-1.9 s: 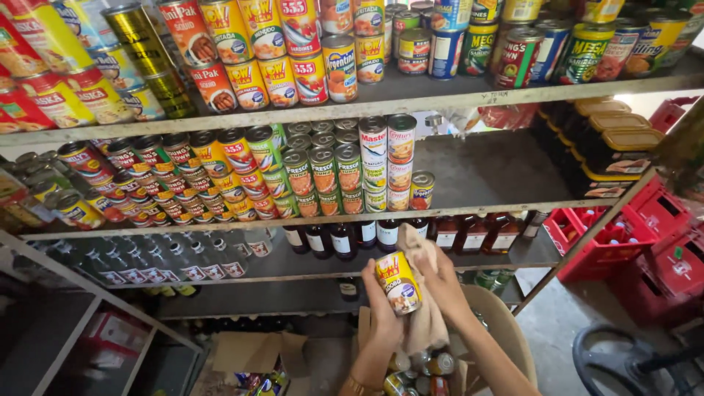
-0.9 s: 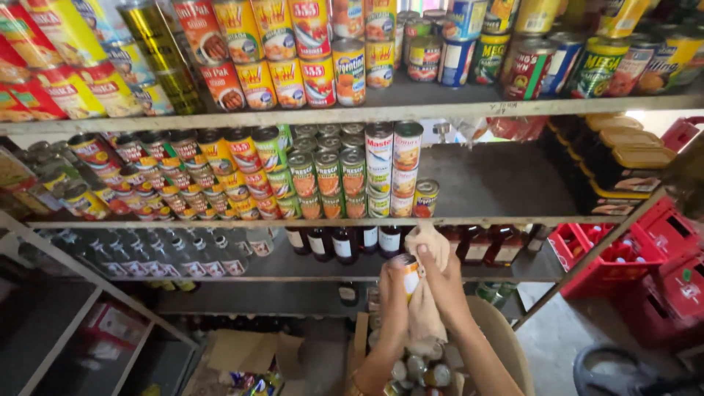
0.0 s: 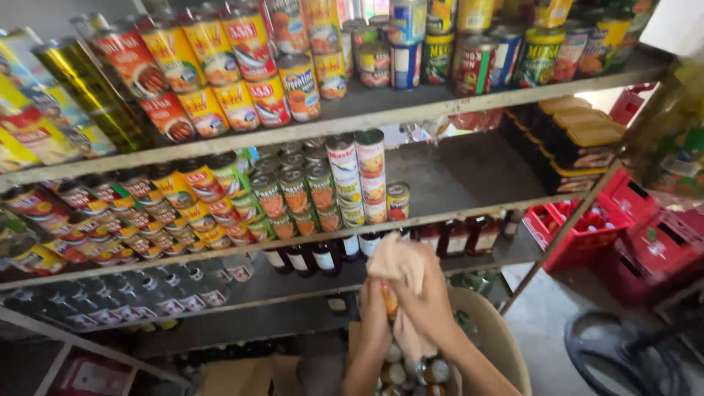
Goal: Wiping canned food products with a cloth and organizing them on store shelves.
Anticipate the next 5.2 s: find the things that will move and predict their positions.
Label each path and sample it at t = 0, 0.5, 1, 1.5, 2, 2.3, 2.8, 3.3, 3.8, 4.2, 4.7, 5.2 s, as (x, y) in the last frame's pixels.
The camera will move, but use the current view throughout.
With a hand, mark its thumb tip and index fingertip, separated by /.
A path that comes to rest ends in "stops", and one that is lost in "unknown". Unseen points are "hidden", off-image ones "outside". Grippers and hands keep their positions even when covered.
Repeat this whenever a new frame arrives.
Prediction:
beige cloth: (403, 280) (392, 300) (443, 322) (395, 220) (400, 150) (401, 153) (388, 156) (431, 246) (432, 381) outside (432, 376) (430, 336)
yellow Wow Ulam can: (388, 297) (373, 289) (353, 278) (351, 132) (350, 75) (342, 74) (327, 80) (351, 122) stops
yellow Wow Ulam afritada can: hidden hidden hidden hidden hidden hidden hidden hidden (391, 376) (394, 371) (398, 363) (412, 350)
left hand: (373, 276)/(389, 275) (370, 293)/(390, 291) (336, 253)/(355, 254) (374, 135)/(353, 105) (361, 93)/(341, 74) (350, 94)/(333, 92) (326, 104)/(323, 100) (333, 233)/(333, 229) (389, 379)/(387, 378) (408, 385)/(404, 388) (411, 360)/(401, 356) (436, 356)/(418, 326)
right hand: (394, 280)/(404, 247) (392, 307)/(398, 273) (436, 319)/(421, 297) (361, 183)/(361, 158) (370, 122)/(362, 100) (366, 125)/(352, 101) (353, 129)/(354, 101) (426, 200)/(408, 202) (428, 350)/(426, 350) (414, 390)/(421, 378) (429, 362)/(429, 353) (435, 346)/(424, 323)

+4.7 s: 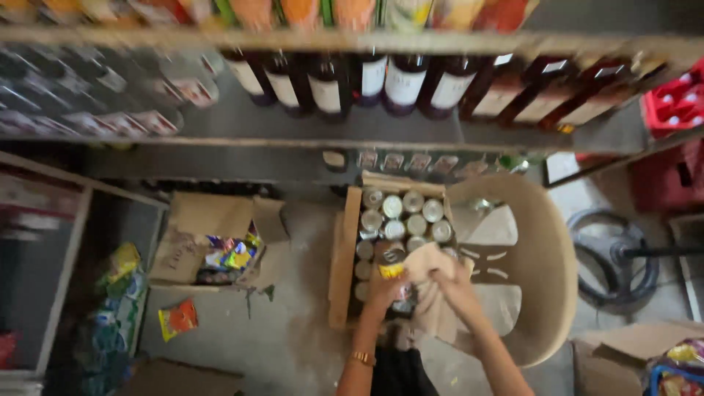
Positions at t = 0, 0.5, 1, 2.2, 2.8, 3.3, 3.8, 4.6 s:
beige cloth: (432, 288) outside outside outside (523, 348) outside outside outside
yellow Wow Ulam afritada can: (392, 267) outside outside (435, 299) (469, 322) (502, 374) (473, 373) outside
left hand: (412, 270)/(398, 258) outside/(554, 394) outside (378, 241)/(432, 245) (418, 283)/(467, 272) (461, 323)/(505, 304) (450, 299)/(496, 291) (439, 384)/(473, 355)
right hand: (435, 271)/(436, 258) outside outside outside (548, 314)/(537, 250) (616, 385)/(621, 285) outside/(677, 330) outside/(633, 382)

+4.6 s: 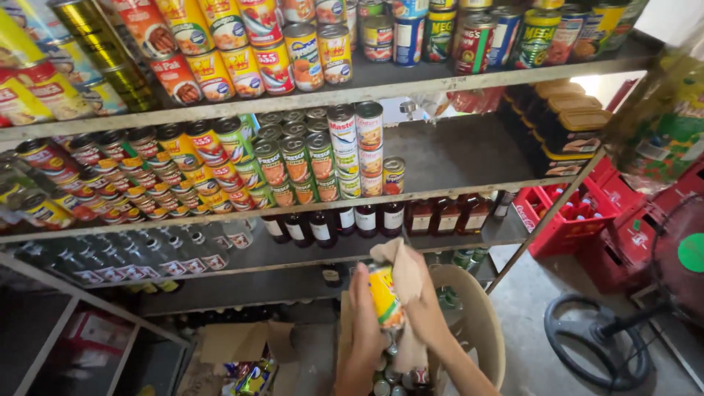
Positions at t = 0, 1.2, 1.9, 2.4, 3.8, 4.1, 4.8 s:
beige cloth: (405, 297) (390, 298) (380, 283) (385, 291) (406, 281) (420, 299) (439, 304)
yellow Wow Ulam afritada can: (385, 297) (369, 270) (376, 302) (376, 309) (381, 283) (398, 305) (369, 259)
left hand: (361, 270)/(377, 273) (373, 267)/(369, 264) (349, 274)/(371, 267) (360, 271)/(371, 276) (358, 260)/(381, 276) (379, 278)/(387, 261) (377, 251)/(369, 236)
right hand: (404, 288)/(401, 252) (396, 293)/(398, 260) (380, 284)/(386, 253) (381, 287)/(391, 259) (402, 298)/(415, 265) (397, 276)/(400, 259) (406, 288)/(403, 267)

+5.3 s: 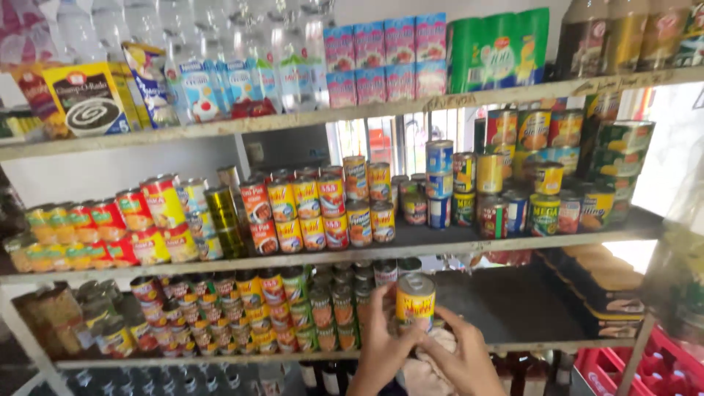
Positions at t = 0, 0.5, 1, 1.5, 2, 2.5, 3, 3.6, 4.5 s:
beige cloth: (429, 365) (412, 280) (403, 252) (404, 255) (405, 261) (432, 313) outside outside outside
yellow Wow Ulam afritada can: (415, 305) (388, 214) (378, 185) (381, 187) (383, 185) (381, 201) stops
left hand: (420, 320)/(401, 290) (394, 226)/(381, 212) (383, 195)/(367, 184) (387, 199)/(368, 182) (383, 202)/(369, 185) (401, 281)/(392, 271) unknown
right hand: (419, 339)/(428, 308) (400, 254)/(405, 220) (390, 227)/(392, 195) (394, 229)/(395, 197) (393, 226)/(397, 191) (436, 281)/(432, 273) outside outside outside

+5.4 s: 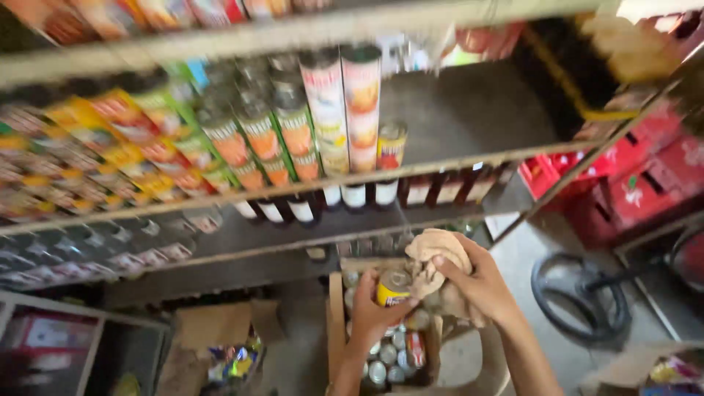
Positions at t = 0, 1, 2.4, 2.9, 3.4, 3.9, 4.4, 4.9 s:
beige cloth: (442, 270) (481, 306) (407, 355) (407, 352) (416, 347) (423, 351) (419, 328) (405, 318)
yellow and red Argentina can: (393, 288) (456, 364) (370, 283) (363, 295) (381, 305) (383, 310) (385, 314) (374, 308)
left hand: (412, 298)/(389, 272) outside/(458, 348) (358, 290)/(397, 280) (343, 289)/(391, 278) (382, 317)/(394, 293) (370, 310)/(389, 292) (368, 298)/(382, 286) (368, 292)/(380, 279)
right hand: (434, 261)/(430, 240) (458, 316)/(465, 271) (406, 386)/(411, 352) outside/(411, 367) (414, 379)/(422, 320) outside/(414, 340) (429, 346)/(419, 315) (413, 336)/(411, 309)

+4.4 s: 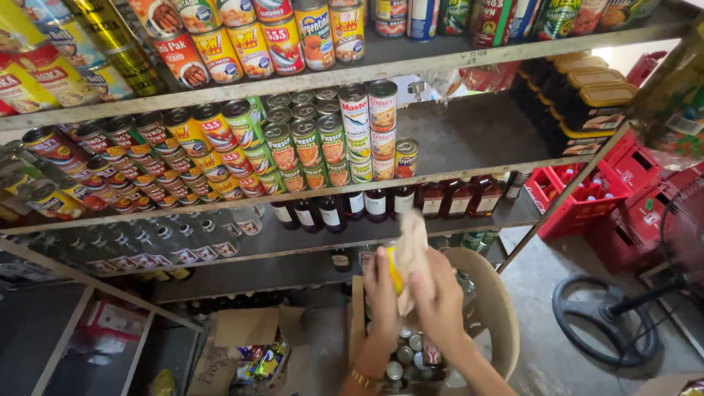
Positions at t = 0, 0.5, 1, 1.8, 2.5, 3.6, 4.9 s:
beige cloth: (412, 259) (403, 253) (404, 287) (376, 256) (406, 289) hidden hidden
yellow and red Argentina can: (393, 270) (384, 263) (382, 261) (385, 267) (387, 273) (396, 264) (403, 130)
left hand: (379, 255)/(391, 251) (379, 249)/(389, 243) (361, 254)/(383, 254) (369, 260)/(374, 249) (377, 274)/(390, 268) (411, 264)/(392, 260) (407, 176)/(393, 153)
right hand: (419, 267)/(413, 252) (408, 263)/(408, 249) (411, 259)/(401, 255) (383, 278)/(379, 254) (418, 298)/(410, 261) (407, 293)/(407, 277) (404, 152)/(410, 132)

